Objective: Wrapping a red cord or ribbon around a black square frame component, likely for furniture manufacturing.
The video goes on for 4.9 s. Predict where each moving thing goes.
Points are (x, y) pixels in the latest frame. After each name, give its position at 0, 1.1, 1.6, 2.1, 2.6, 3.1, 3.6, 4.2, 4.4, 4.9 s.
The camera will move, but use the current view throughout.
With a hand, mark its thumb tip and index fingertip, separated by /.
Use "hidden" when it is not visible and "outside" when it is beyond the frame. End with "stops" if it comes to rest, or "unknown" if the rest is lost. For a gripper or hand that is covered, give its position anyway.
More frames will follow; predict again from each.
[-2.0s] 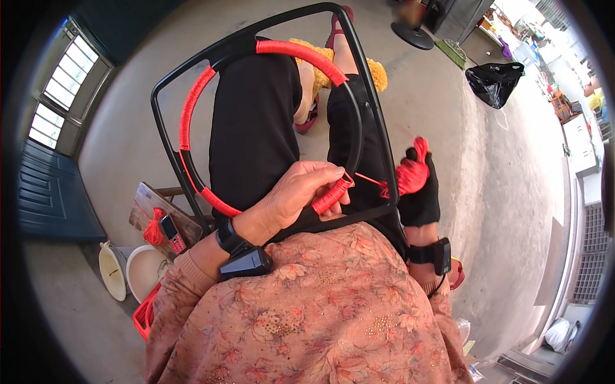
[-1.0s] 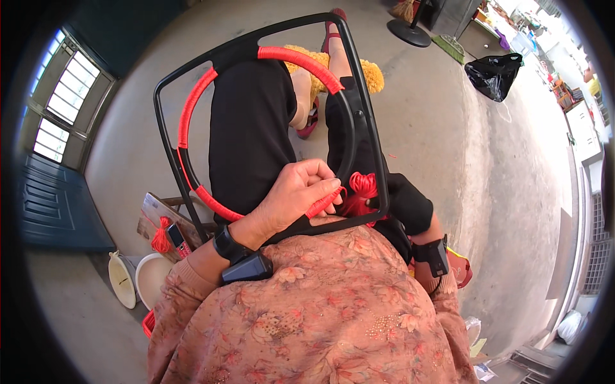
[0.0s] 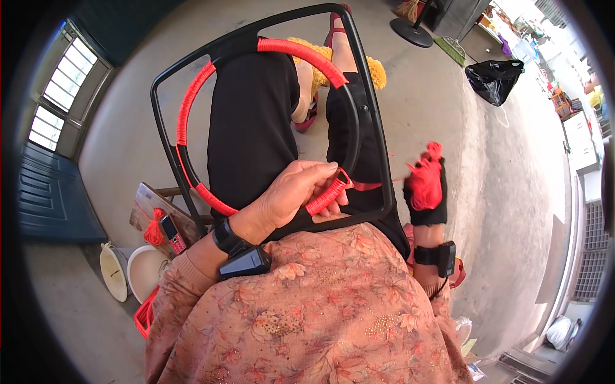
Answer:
bundle of red cord: (426, 179) (361, 195) (342, 165) (379, 134) (443, 205) (398, 188) hidden hidden hidden hidden
left hand: (331, 160)/(346, 184) (336, 172)/(336, 179) (339, 174)/(340, 181) (330, 165)/(339, 180) (336, 164)/(339, 180) (336, 168)/(335, 177) (336, 175)/(334, 177) stops
right hand: (435, 160)/(419, 152) (371, 199)/(362, 181) (359, 163)/(347, 143) (400, 130)/(377, 120) (454, 195)/(445, 183) (399, 188)/(391, 177) unknown

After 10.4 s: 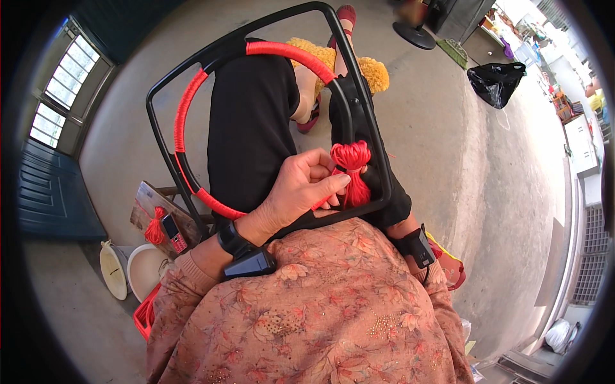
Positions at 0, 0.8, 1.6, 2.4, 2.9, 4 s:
bundle of red cord: (353, 171) (343, 183) (436, 226) (359, 178) (345, 179) (367, 197)
left hand: (344, 176)/(343, 172) (326, 156)/(343, 173) (338, 160)/(342, 177) (342, 180)/(342, 182) (330, 163)/(344, 177) (339, 169)/(338, 175)
right hand: (362, 169)/(349, 154) (370, 136)/(353, 130) (446, 203)/(436, 196) (358, 169)/(347, 153) (366, 152)/(354, 144) (384, 181)/(369, 167)

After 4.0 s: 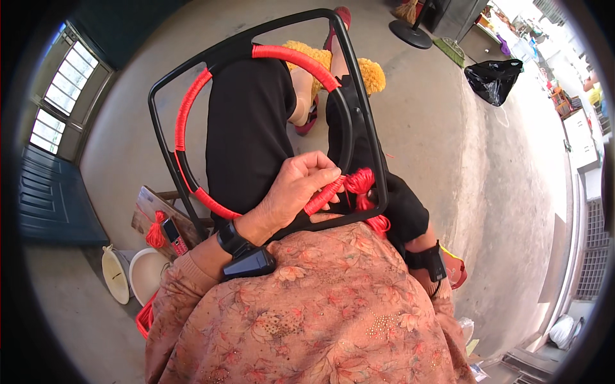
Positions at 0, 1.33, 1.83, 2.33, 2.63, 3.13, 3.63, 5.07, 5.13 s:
bundle of red cord: (365, 197) (422, 193) (420, 206) (405, 201) (396, 197) (397, 197) (402, 194) (398, 198) (398, 198)
right hand: (382, 180)/(367, 167) (410, 186)/(413, 171) (427, 197)/(418, 183) (418, 181)/(400, 175) (414, 174)/(394, 172) (418, 180)/(400, 178) (430, 173)/(412, 168) (416, 171)/(403, 174) (416, 171)/(403, 174)

